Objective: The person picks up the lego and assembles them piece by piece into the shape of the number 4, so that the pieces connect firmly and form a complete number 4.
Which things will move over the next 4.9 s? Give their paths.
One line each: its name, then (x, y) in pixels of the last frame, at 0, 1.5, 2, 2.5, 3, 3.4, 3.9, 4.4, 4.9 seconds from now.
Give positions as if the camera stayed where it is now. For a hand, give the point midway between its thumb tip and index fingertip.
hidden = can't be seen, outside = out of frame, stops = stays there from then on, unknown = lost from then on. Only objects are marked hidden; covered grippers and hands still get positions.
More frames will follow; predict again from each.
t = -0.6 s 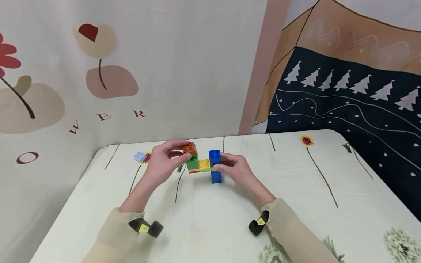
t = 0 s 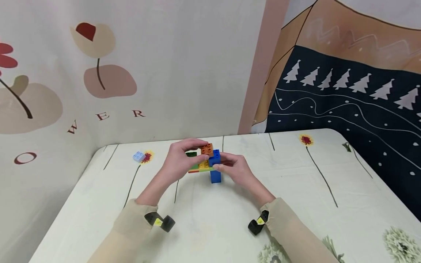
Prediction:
left hand: (202, 151) (208, 150) (209, 151) (210, 151) (210, 152) (208, 148) (148, 139) (128, 153) (132, 153)

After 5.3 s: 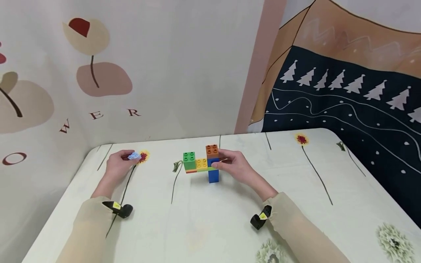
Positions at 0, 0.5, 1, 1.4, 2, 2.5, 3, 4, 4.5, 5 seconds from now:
light blue lego brick: (134, 156) (140, 154) (151, 152) (169, 154) (182, 154) (187, 153) stops
left hand: (129, 156) (134, 154) (146, 152) (164, 154) (177, 153) (181, 153) (183, 153) (185, 155) (185, 151) (185, 152)

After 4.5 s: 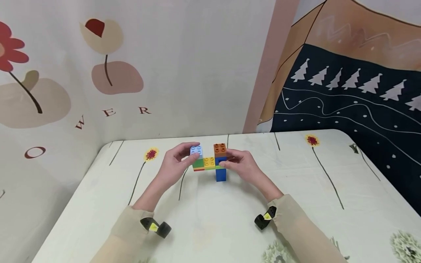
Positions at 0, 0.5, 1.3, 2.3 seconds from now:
orange lego brick: (220, 150) (220, 150) (220, 147) (228, 144)
light blue lego brick: (196, 151) (196, 152) (197, 148) (210, 145)
multicolored lego assembly: (212, 164) (212, 164) (213, 164) (223, 163)
left hand: (193, 149) (193, 150) (188, 154) (202, 156)
right hand: (215, 157) (215, 157) (218, 155) (227, 154)

